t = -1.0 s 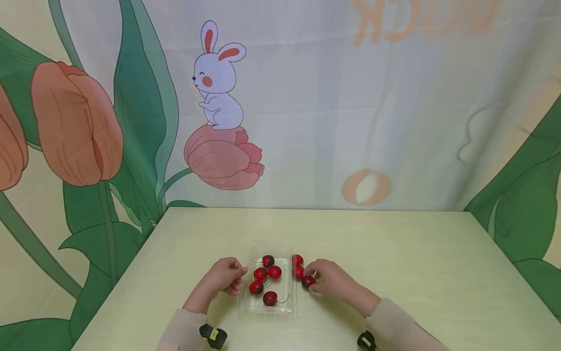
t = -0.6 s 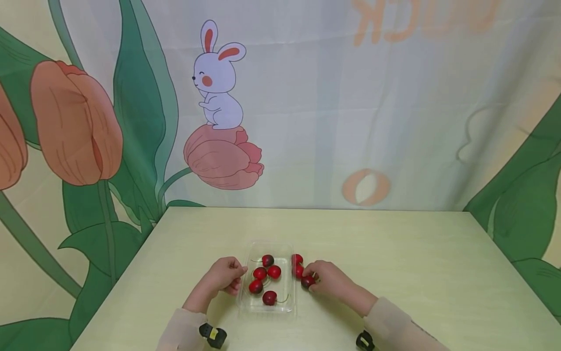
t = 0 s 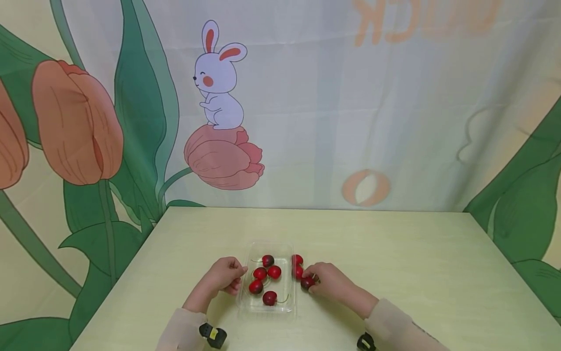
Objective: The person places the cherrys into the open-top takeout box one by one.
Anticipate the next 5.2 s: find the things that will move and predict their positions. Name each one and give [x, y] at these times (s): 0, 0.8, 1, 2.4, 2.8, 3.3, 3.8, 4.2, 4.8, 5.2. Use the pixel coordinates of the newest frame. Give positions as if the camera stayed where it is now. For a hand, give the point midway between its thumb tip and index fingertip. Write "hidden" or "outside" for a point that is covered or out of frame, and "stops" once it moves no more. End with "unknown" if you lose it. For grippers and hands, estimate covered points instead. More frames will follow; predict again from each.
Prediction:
dark red cherry: [307, 283] [308, 281] [307, 279] [278, 279] [271, 283] [267, 288] [264, 289] [260, 290] [258, 294] [257, 295]
right hand: [305, 276] [305, 275] [303, 274] [279, 272] [271, 277] [266, 282] [265, 283] [261, 283] [259, 287] [259, 288]

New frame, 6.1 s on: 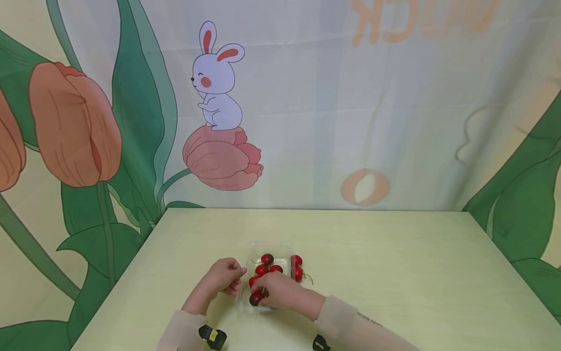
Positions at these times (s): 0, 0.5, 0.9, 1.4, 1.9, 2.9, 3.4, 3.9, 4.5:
right hand: [258, 291] [258, 290] [258, 290] [262, 279] [280, 265] [302, 263] [298, 266] stops

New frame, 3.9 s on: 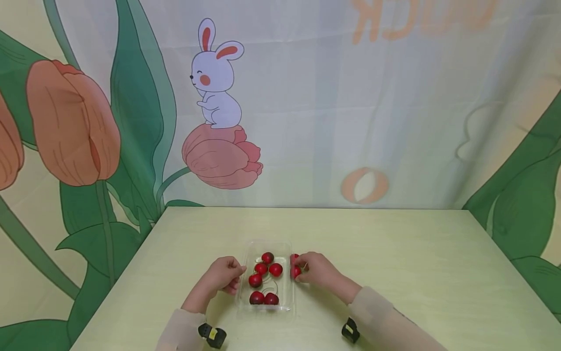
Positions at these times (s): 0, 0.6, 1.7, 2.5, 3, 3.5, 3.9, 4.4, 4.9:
red cherry: [296, 273] [297, 272] [303, 271] [297, 259] [289, 256] [276, 255] [269, 258] [266, 269] [264, 276]
right hand: [294, 266] [296, 267] [302, 266] [298, 255] [291, 252] [279, 250] [271, 254] [268, 263] [265, 270]

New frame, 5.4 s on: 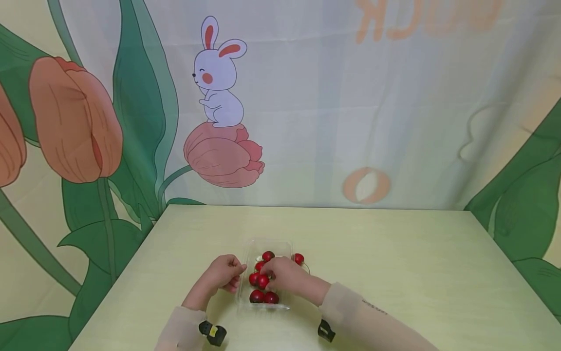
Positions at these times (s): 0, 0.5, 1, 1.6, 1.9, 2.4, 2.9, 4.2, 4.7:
right hand: [265, 276] [266, 277] [266, 278] [266, 279] [265, 279] [265, 278] [272, 268] [300, 253] [296, 252]

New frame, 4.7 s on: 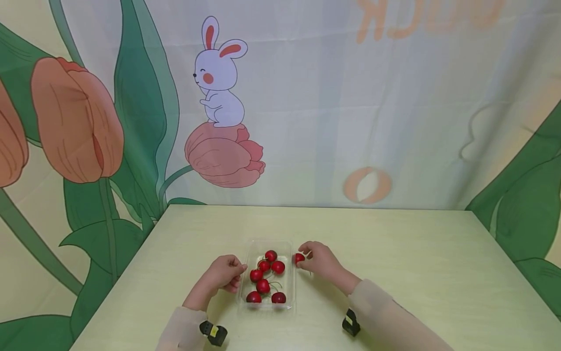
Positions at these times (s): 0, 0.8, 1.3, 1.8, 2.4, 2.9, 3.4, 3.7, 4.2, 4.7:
red cherry: [299, 259] [299, 258] [300, 257] [301, 255] [302, 246] [300, 243] [289, 245] [280, 250] [274, 258] [273, 266]
right hand: [297, 252] [296, 252] [296, 252] [299, 250] [301, 241] [299, 239] [288, 241] [281, 245] [273, 254] [272, 262]

